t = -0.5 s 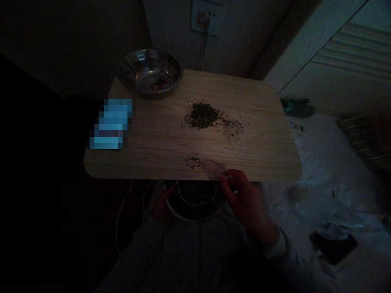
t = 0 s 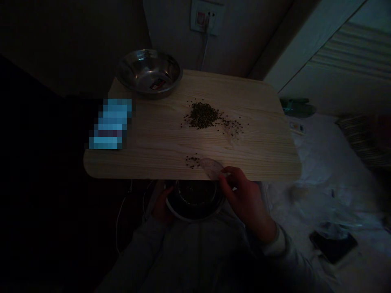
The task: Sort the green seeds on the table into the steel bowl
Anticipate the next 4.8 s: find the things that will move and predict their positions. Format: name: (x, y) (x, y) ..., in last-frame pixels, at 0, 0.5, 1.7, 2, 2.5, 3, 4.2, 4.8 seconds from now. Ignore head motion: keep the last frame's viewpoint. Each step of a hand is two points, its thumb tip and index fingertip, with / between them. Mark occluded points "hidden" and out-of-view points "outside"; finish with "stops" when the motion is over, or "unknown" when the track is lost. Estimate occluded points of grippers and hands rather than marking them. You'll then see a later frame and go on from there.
clear plastic scraper: (212, 168) (219, 163) (215, 158) (212, 162) (211, 164) (210, 165) (210, 169) (214, 168)
right hand: (221, 178)/(219, 173) (228, 168)/(228, 164) (227, 161)/(220, 155) (226, 164)/(219, 158) (226, 166)/(219, 161) (225, 168)/(218, 162) (225, 171)/(218, 165) (227, 173)/(222, 167)

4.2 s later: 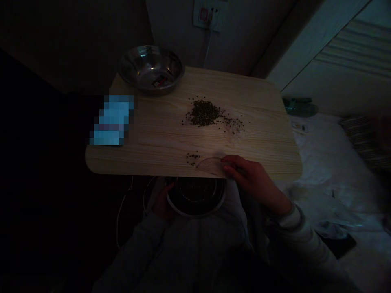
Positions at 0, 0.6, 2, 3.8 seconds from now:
right hand: (225, 168)/(218, 162) (228, 170)/(223, 163) (224, 173)/(219, 166) (216, 169)/(211, 163)

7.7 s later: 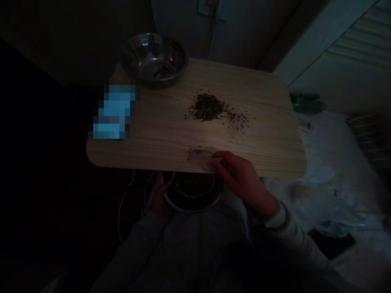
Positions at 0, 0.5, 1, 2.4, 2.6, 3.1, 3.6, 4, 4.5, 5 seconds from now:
clear plastic scraper: (203, 158) (198, 161) (197, 169) (198, 163) (201, 160) (208, 162) (224, 152) (232, 139) (233, 133) (238, 137)
steel bowl with green seeds: (193, 188) (192, 188) (188, 189) (187, 191) (187, 190) (186, 188) (185, 187) (184, 186) (186, 186) (198, 191)
left hand: (169, 180)/(171, 175) (170, 181)/(173, 179) (165, 184)/(167, 177) (168, 172)/(173, 169) unknown
right hand: (214, 164)/(209, 158) (211, 165)/(206, 160) (213, 173)/(205, 166) (205, 176)/(203, 171) (207, 174)/(205, 171) (213, 173)/(214, 171) (231, 157)/(233, 159) (240, 141)/(243, 141) (245, 136)/(244, 134) (252, 139)/(245, 135)

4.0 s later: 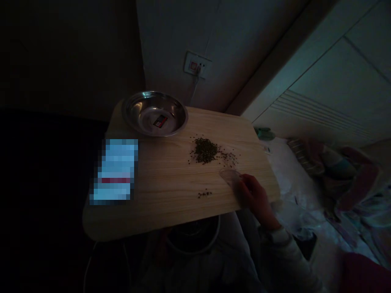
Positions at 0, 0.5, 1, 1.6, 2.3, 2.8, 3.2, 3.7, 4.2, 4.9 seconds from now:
clear plastic scraper: (230, 177) (231, 173) (238, 178) (238, 178) (226, 190) (225, 191) (223, 192) (222, 194) (221, 194) (218, 196)
steel bowl with green seeds: (193, 231) (193, 229) (209, 234) (204, 239) (198, 230) stops
left hand: (167, 216)/(171, 210) (176, 234)/(169, 225) (188, 230)/(189, 226) (184, 243)/(185, 241) (176, 231)/(177, 231) (174, 232)/(171, 229) (175, 234)/(171, 225) (173, 230)/(171, 222) (176, 234)/(173, 230) (176, 232)/(174, 231)
right hand: (239, 181)/(238, 178) (242, 177)/(238, 172) (249, 181)/(241, 175) (249, 182)/(241, 176) (236, 192)/(230, 187) (236, 191)/(230, 187) (233, 191)/(226, 187) (232, 194)/(224, 188) (232, 194)/(223, 188) (229, 196)/(220, 190)

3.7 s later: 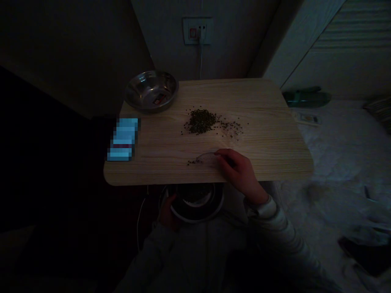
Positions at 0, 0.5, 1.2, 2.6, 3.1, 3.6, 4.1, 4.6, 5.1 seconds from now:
clear plastic scraper: (208, 160) (206, 160) (201, 161) (203, 163) (196, 180) (198, 174) (212, 172) (211, 171) (208, 170)
left hand: (174, 194)/(174, 188) (176, 197)/(173, 194) stops
right hand: (218, 159)/(212, 155) (217, 159)/(210, 155) (212, 160)/(205, 155) (214, 163)/(208, 159) (205, 191)/(203, 184) (204, 185)/(204, 178) (218, 181)/(220, 176) (217, 179)/(218, 173) (215, 178)/(214, 171)

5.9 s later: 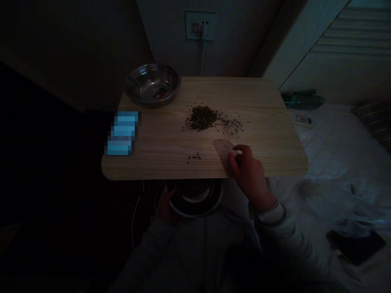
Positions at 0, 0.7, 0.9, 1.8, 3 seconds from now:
clear plastic scraper: (224, 151) (205, 152) (203, 152) (203, 152) (207, 153)
right hand: (229, 154)/(231, 150) (211, 159)/(212, 153) (209, 158)/(210, 152) (207, 157)/(209, 152) (212, 157)/(213, 152)

